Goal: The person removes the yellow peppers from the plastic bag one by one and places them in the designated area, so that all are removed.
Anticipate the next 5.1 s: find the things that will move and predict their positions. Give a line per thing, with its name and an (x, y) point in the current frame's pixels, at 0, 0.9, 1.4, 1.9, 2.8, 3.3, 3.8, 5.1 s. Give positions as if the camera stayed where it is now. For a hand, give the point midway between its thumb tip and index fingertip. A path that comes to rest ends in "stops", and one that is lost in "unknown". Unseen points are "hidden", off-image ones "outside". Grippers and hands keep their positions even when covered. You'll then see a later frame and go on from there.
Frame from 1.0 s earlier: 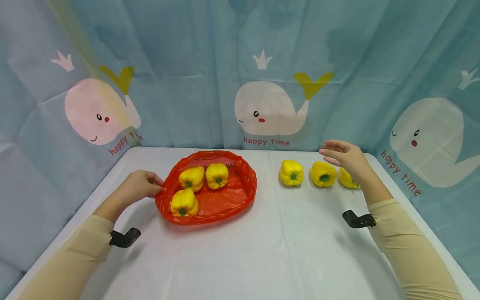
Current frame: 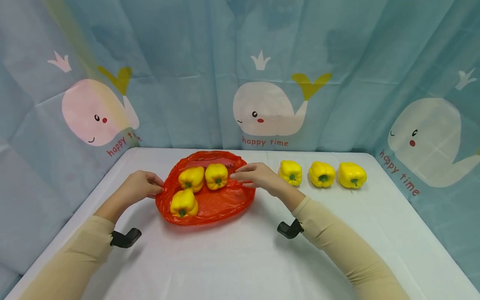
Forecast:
yellow bell pepper: (184, 204) (184, 204) (184, 203) (184, 203) (219, 191) (246, 188) (264, 195) (295, 206)
right hand: (228, 175) (192, 193) (189, 194) (189, 195) (223, 183) (249, 184) (268, 191) (301, 202)

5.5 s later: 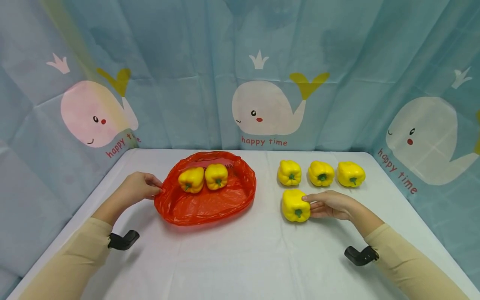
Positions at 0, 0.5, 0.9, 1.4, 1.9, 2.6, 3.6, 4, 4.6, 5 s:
yellow bell pepper: (216, 177) (216, 177) (216, 177) (216, 177) (216, 177) (215, 176) (229, 170) (244, 169) (275, 169) (298, 172)
right hand: (301, 201) (302, 197) (297, 174) (256, 167) (223, 170) (210, 169) (225, 166) (242, 164) (274, 165) (300, 169)

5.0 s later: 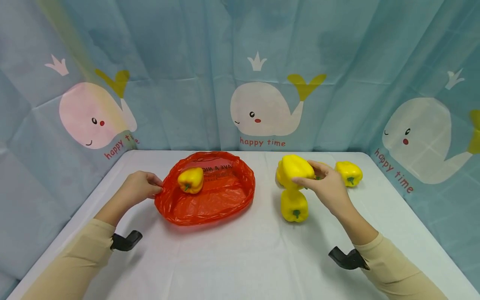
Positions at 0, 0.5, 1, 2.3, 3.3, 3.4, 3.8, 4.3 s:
yellow bell pepper: (296, 172) (322, 182) (334, 195) (330, 204) stops
right hand: (298, 169) (329, 179) (338, 191) (335, 200) (244, 180) (236, 179) (212, 180) (198, 181)

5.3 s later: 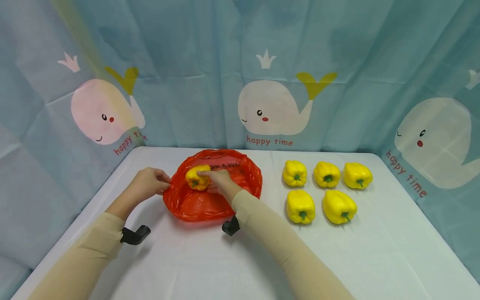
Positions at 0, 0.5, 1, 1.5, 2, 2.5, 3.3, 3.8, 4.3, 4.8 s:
yellow bell pepper: (198, 178) (200, 179) (207, 178) (229, 173) (258, 170) (287, 170) (337, 174) (362, 181) (374, 191) (378, 204)
right hand: (203, 173) (203, 175) (211, 175) (234, 171) (263, 168) (293, 169) (346, 174) (373, 182) (386, 191) (388, 202)

